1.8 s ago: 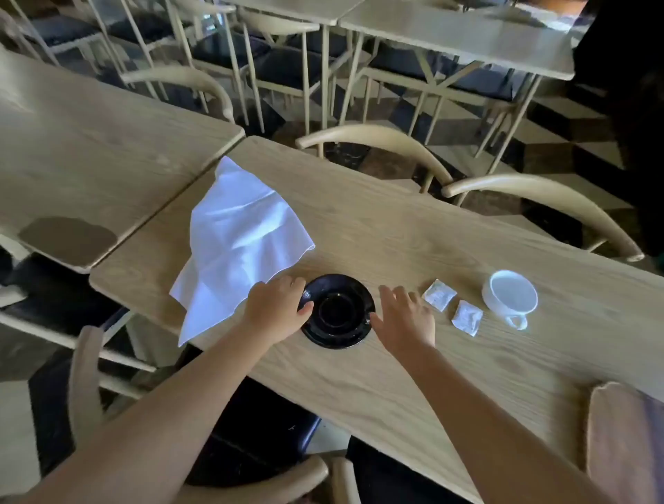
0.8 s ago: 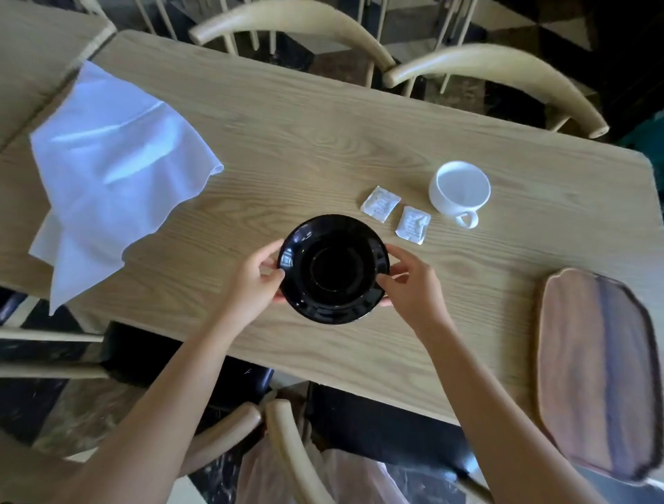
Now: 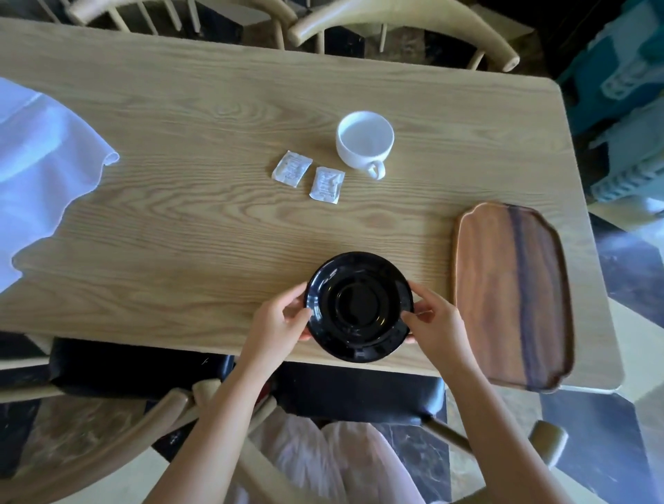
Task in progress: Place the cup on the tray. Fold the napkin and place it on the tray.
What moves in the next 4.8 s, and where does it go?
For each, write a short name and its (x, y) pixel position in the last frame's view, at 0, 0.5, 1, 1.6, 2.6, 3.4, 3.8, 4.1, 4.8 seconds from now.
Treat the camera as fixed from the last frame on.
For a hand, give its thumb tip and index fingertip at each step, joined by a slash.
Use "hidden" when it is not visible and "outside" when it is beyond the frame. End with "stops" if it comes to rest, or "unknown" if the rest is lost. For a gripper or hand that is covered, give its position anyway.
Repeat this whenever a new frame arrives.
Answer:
white cup: (364, 141) (364, 141) (364, 141) (369, 148) (361, 292) (359, 301) stops
left hand: (309, 308)/(308, 279) (300, 293)/(306, 276) (338, 167)/(351, 135) (358, 176)/(343, 123) (354, 330)/(340, 266) (350, 339)/(330, 276) (351, 341)/(331, 277) (311, 311)/(305, 272) outside
right hand: (404, 315)/(394, 279) (413, 291)/(410, 274) (374, 170)/(372, 148) (376, 175)/(396, 128) (372, 331)/(381, 267) (412, 313)/(396, 298) (411, 313)/(396, 298) (401, 280)/(386, 266) outside

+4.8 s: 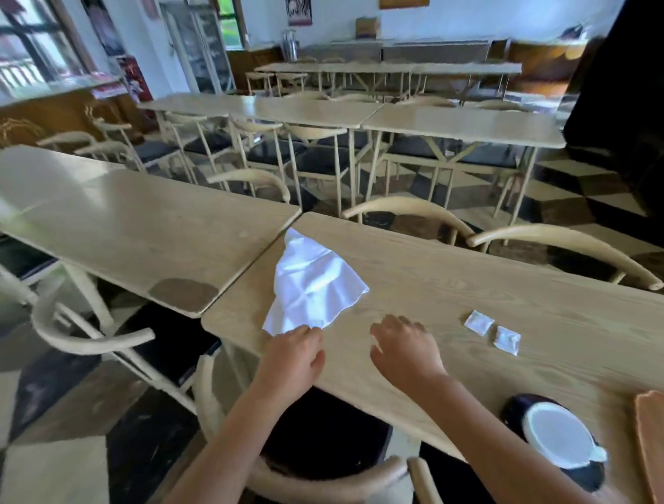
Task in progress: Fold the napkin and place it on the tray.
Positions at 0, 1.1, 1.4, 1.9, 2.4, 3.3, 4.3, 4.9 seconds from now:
white cloth napkin: (311, 286) (311, 286) (318, 292) (316, 299) (312, 281) (362, 195) (348, 313) (343, 311)
left hand: (320, 348)/(316, 343) (314, 334)/(315, 314) (313, 320)/(313, 320) (294, 258)/(287, 266) (262, 238)/(257, 240) (263, 141)/(273, 144) (259, 342)/(263, 342) (265, 337)/(274, 321)
right hand: (376, 338)/(373, 328) (347, 331)/(337, 314) (347, 313)/(347, 314) (355, 282)/(355, 285) (377, 218)/(375, 219) (429, 157)/(430, 158) (381, 402)/(376, 398) (362, 384)/(372, 371)

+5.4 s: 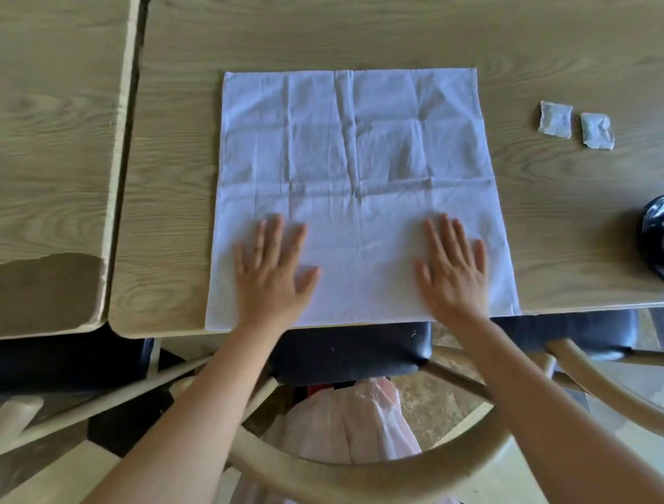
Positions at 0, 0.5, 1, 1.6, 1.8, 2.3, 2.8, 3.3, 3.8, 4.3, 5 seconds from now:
white cloth napkin: (356, 192) (356, 192) (356, 192) (356, 192) (356, 192) (356, 192) (356, 192) (356, 192) (356, 191) (358, 247) (349, 215)
left hand: (313, 268)/(298, 224) (352, 227)/(346, 184) (310, 209)/(287, 172) (352, 154)/(345, 116) (307, 144)/(288, 106) (352, 117)/(345, 79) (292, 111)/(270, 74) (290, 333)/(292, 277) (271, 320)/(267, 321) (261, 351)/(258, 360) (241, 158)/(246, 159)
right hand: (421, 261)/(431, 221) (396, 220)/(406, 181) (452, 188)/(471, 156) (384, 138)/(383, 106) (440, 121)/(450, 91) (371, 106)/(370, 76) (422, 98)/(435, 62) (437, 313)/(424, 272) (463, 315)/(452, 296) (495, 336)/(503, 348) (439, 156)/(438, 155)

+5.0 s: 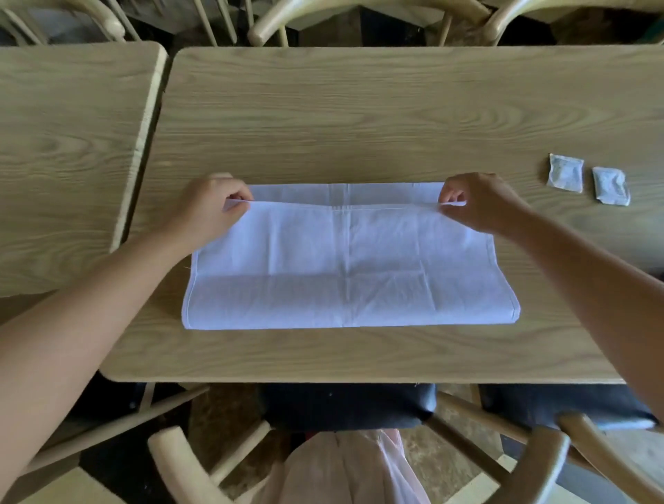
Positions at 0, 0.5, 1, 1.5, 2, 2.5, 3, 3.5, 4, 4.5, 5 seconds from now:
white cloth napkin: (348, 262) (347, 253) (350, 244) (353, 260) (353, 260) (353, 260) (353, 260) (353, 260) (360, 286) (334, 282) (296, 270)
left hand: (241, 204)/(247, 205) (253, 189)/(257, 189) (260, 182)/(262, 183) (352, 228)/(351, 194) (262, 216)/(241, 183) (327, 283)/(311, 240) (302, 333)/(276, 278) (398, 357)/(387, 302) (393, 326)/(382, 287) (423, 232)/(412, 237) (247, 239)/(242, 242)
right hand: (442, 208)/(441, 207) (438, 193)/(441, 190) (447, 179)/(441, 172) (374, 220)/(382, 184) (440, 217)/(468, 184) (373, 285)/(383, 243) (442, 328)/(460, 285) (504, 320)/(528, 304) (514, 302)/(509, 295) (410, 281)/(402, 279) (232, 288)/(229, 281)

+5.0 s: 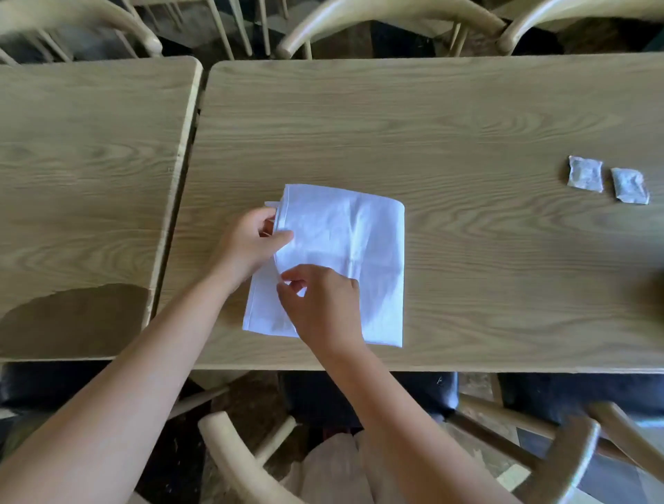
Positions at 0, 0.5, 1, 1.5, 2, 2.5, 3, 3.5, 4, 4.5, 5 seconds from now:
white cloth napkin: (332, 265) (327, 273) (402, 299) (399, 300) (399, 300) (399, 300) (399, 300) (398, 313) (397, 279) (393, 273) (393, 273)
left hand: (291, 235)/(285, 238) (262, 251)/(262, 252) (333, 280)/(329, 282) (390, 266)/(390, 235) (361, 274)/(348, 235) (395, 338)/(398, 300) (363, 368)/(352, 305) (319, 381)/(345, 322) (327, 296)/(325, 298) (324, 279)/(322, 291) (335, 281)/(318, 246)
right hand: (284, 277)/(278, 272) (395, 274)/(392, 274) (469, 293)/(469, 302) (401, 267)/(406, 233) (446, 274)/(462, 236) (428, 341)/(433, 303) (457, 350)/(466, 304) (487, 358)/(461, 322) (474, 311)/(477, 328) (470, 287)/(468, 293) (471, 279)/(479, 272)

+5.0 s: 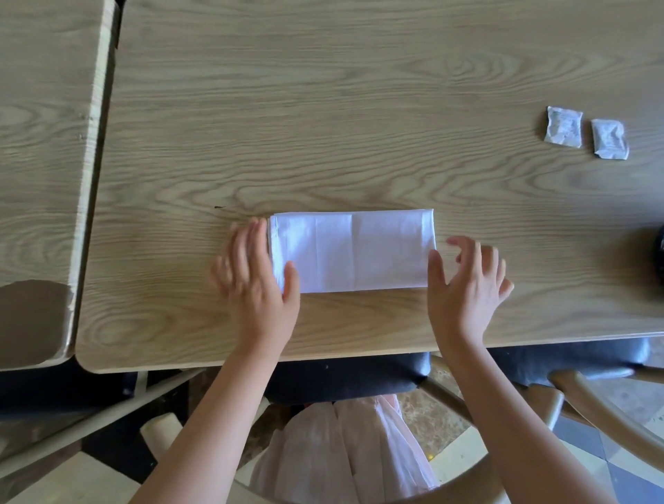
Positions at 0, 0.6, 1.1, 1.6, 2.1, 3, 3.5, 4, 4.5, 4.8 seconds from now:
white cloth napkin: (353, 250) (353, 250) (358, 244) (371, 247) (376, 277) (378, 242) (374, 238) stops
left hand: (286, 263)/(263, 224) (330, 265)/(325, 216) (311, 229)/(328, 195) (357, 287)/(362, 250) (318, 325)/(350, 276) (337, 258)/(333, 273) (332, 254)/(326, 267) (370, 246)/(366, 203) (359, 246)/(358, 209) (351, 247)/(336, 206)
right hand: (437, 252)/(446, 244) (378, 255)/(381, 211) (404, 288)/(424, 240) (399, 342)/(409, 295) (414, 336)/(394, 338) (408, 258)/(420, 277) (408, 244)/(417, 253) (388, 241)/(384, 199) (382, 246)/(385, 206) (382, 247)/(386, 207)

